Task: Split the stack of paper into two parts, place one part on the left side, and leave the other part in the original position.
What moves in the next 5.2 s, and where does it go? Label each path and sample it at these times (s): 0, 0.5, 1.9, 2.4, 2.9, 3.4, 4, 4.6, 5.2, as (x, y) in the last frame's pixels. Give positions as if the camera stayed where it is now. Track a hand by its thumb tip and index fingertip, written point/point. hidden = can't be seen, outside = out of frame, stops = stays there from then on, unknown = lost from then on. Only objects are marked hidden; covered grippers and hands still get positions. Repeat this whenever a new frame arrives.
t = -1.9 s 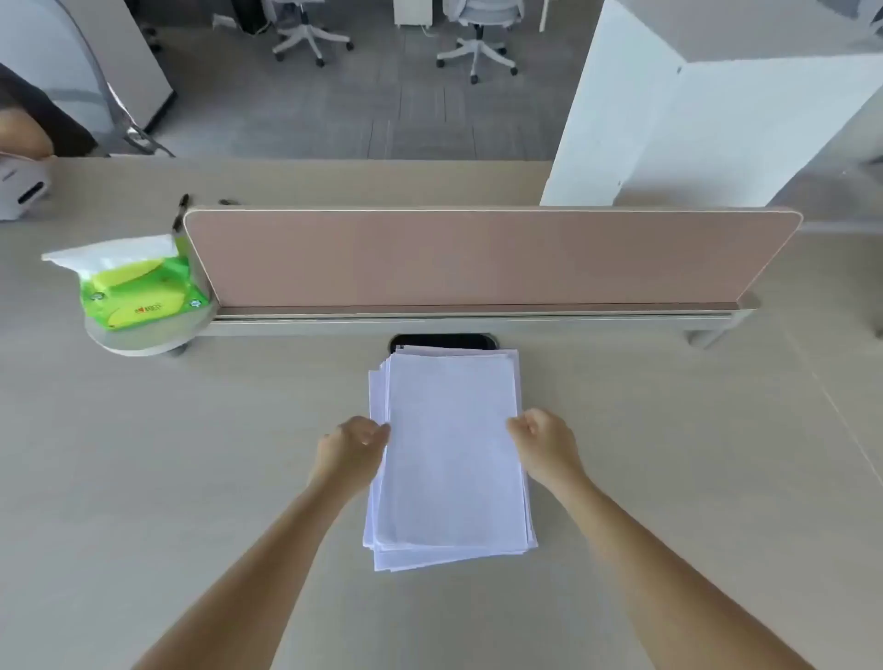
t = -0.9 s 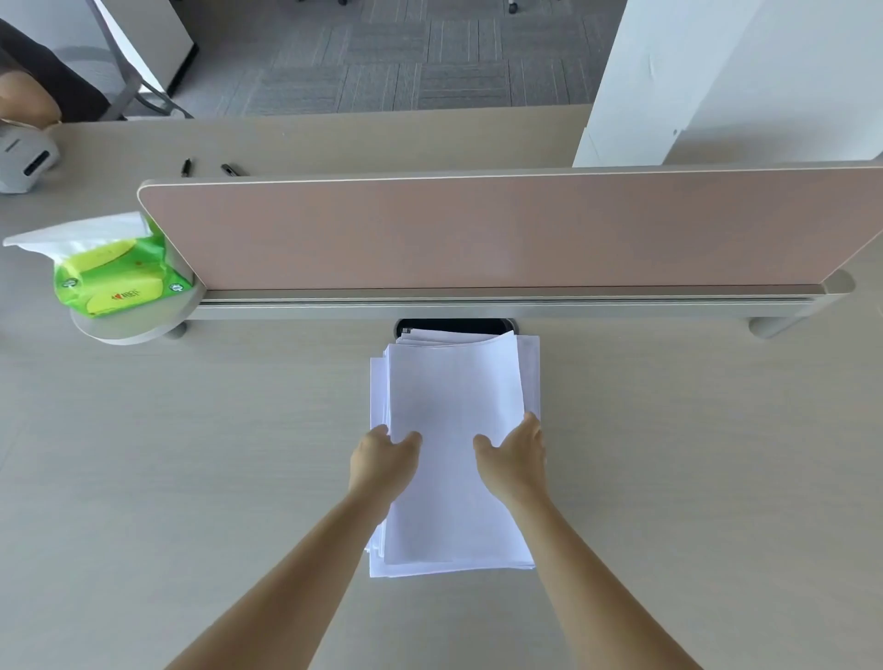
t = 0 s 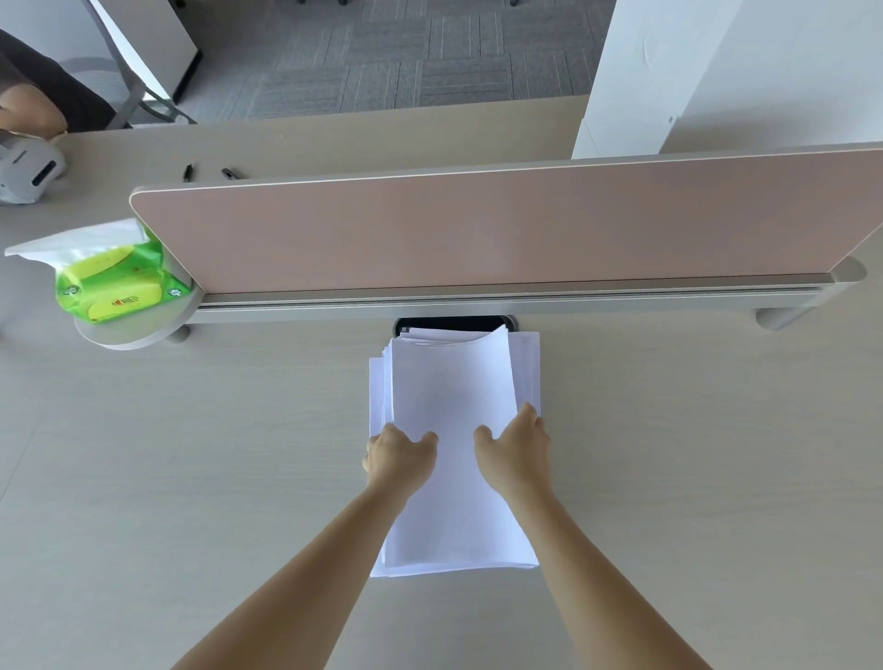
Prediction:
sheaf of white paper: (454, 453) (449, 454) (386, 464) (153, 528) (23, 588) outside outside outside outside
left hand: (425, 434)/(406, 442) (422, 433)/(403, 443) (354, 453)/(374, 452) (112, 525)/(170, 502) outside/(9, 608) outside outside outside outside
right hand: (485, 427)/(522, 410) (475, 430)/(510, 419) (451, 424)/(475, 420) (278, 446)/(291, 457) (49, 619)/(113, 553) outside/(88, 629) outside/(66, 630) (7, 668)/(17, 662) (1, 645)/(68, 652)

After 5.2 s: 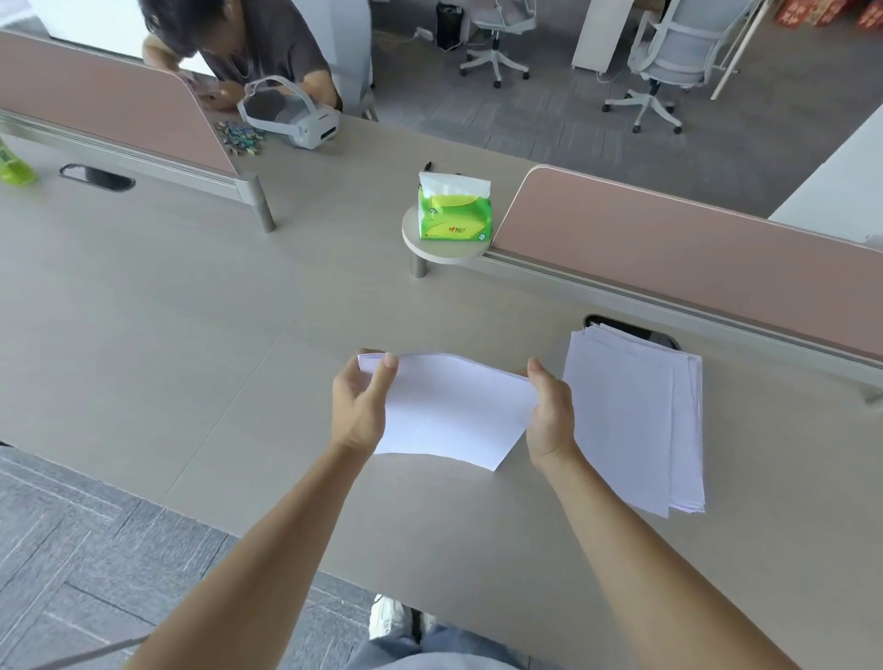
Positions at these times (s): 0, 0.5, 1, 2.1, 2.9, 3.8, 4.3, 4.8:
sheaf of white paper: (444, 409) (437, 382) (165, 339) outside outside (20, 219) (23, 215) (6, 204)
left hand: (396, 350)/(394, 377) (389, 336)/(374, 379) (78, 275)/(100, 314) outside outside (4, 182)/(6, 199) (10, 185)/(14, 201) (11, 168)/(12, 181)
right hand: (529, 359)/(501, 396) (484, 346)/(480, 359) (248, 292)/(237, 300) outside outside (67, 200)/(67, 202) (62, 196)/(59, 197) (81, 197)/(79, 201)

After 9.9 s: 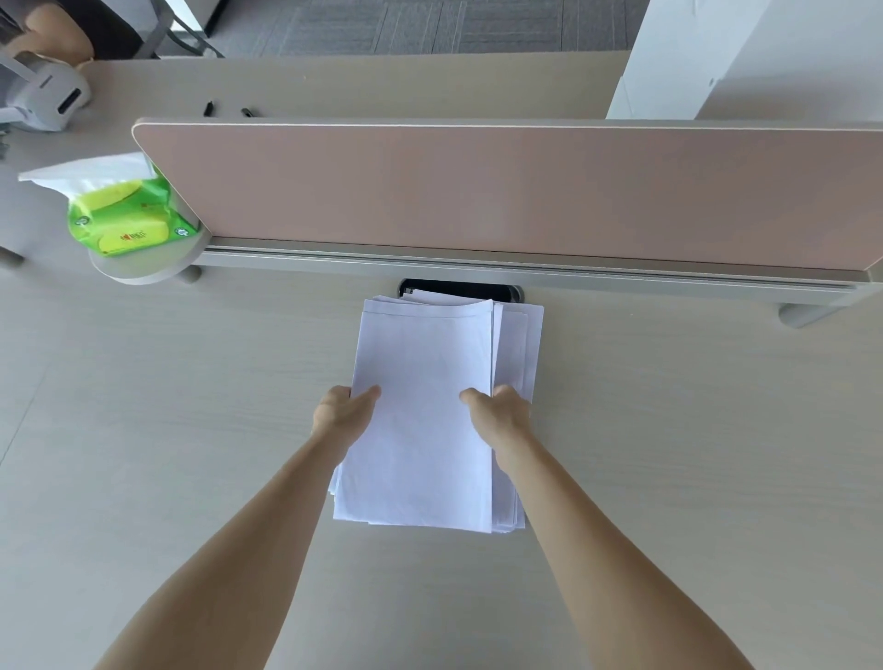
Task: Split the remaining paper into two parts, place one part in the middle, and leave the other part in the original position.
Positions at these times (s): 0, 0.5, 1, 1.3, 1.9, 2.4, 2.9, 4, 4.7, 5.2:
sheaf of white paper: (419, 412) (410, 415) (392, 419) (315, 394) (167, 499) (107, 550) (69, 587) (77, 587) (81, 581) (93, 559)
left hand: (374, 389)/(368, 409) (373, 390)/(349, 410) (356, 407)/(352, 415) (262, 421)/(256, 426) (111, 528)/(91, 508) outside/(74, 526) outside outside/(8, 546) outside/(22, 539) outside
right hand: (466, 390)/(479, 406) (458, 394)/(469, 399) (438, 394)/(464, 403) (348, 374)/(369, 358) (184, 516)/(178, 523) (115, 534)/(123, 532) (38, 573)/(169, 528) (92, 546)/(167, 554) (117, 527)/(93, 550) (132, 540)/(126, 548)

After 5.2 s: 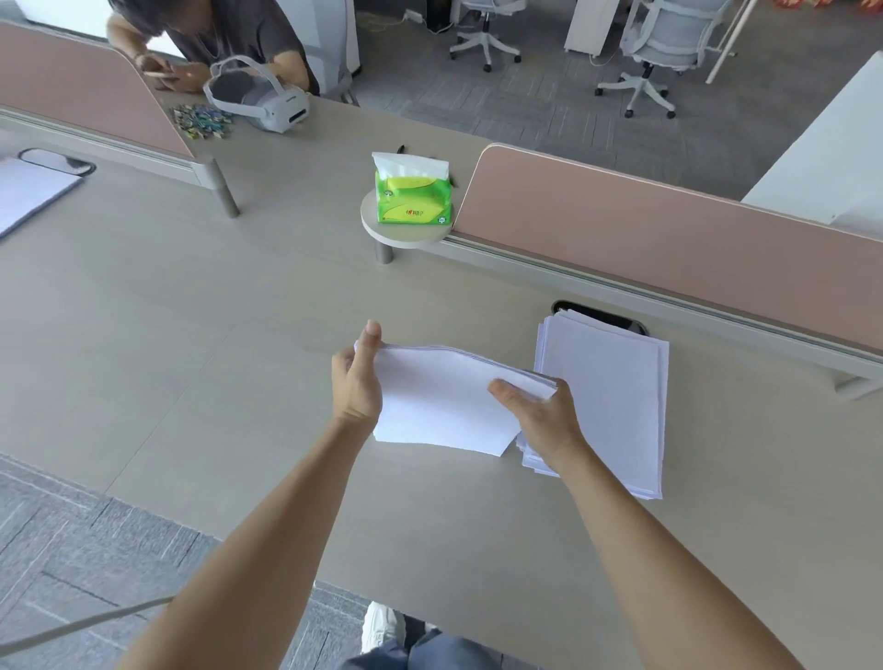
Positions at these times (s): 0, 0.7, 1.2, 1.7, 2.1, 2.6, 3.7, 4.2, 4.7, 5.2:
sheaf of white paper: (444, 398) (294, 337) (153, 253) (161, 279) (179, 253) (233, 298) (237, 301) (247, 308) (239, 301) (235, 288)
left hand: (378, 323)/(381, 368) (113, 219)/(189, 262) outside/(31, 260) (20, 247)/(25, 268) (31, 188)/(42, 218) (161, 215)/(165, 244) (179, 232)/(178, 255) (199, 217)/(194, 230) (177, 226)/(169, 247) (151, 261)/(144, 291)
right hand: (489, 386)/(497, 386) (300, 264)/(311, 293) (75, 192)/(68, 193) (107, 229)/(101, 226) (137, 191)/(127, 199) (230, 227)/(230, 247) (218, 252)/(250, 270) (256, 239)/(278, 250) (257, 248)/(265, 257) (204, 281)/(223, 297)

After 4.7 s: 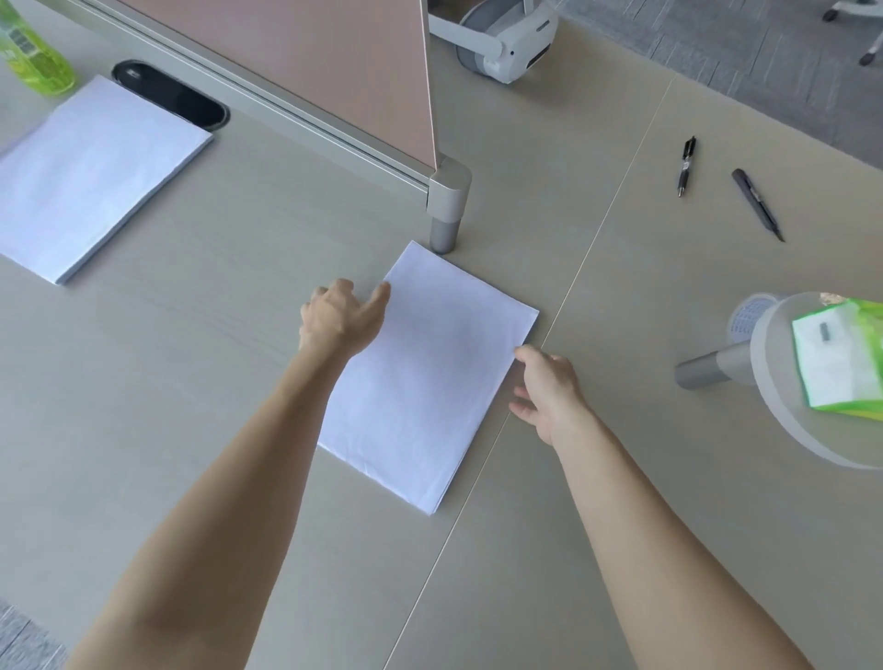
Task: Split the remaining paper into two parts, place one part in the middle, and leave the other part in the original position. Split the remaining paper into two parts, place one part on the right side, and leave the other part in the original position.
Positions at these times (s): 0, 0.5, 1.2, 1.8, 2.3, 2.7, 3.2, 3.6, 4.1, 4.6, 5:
sheaf of white paper: (425, 372) (430, 361) (416, 324) stops
left hand: (384, 285)/(352, 295) (343, 346)/(324, 384) (370, 396)/(339, 387) outside outside outside outside outside outside outside outside
right hand: (515, 354)/(519, 362) (446, 427)/(457, 435) (505, 480)/(504, 491) outside outside outside outside outside outside outside outside

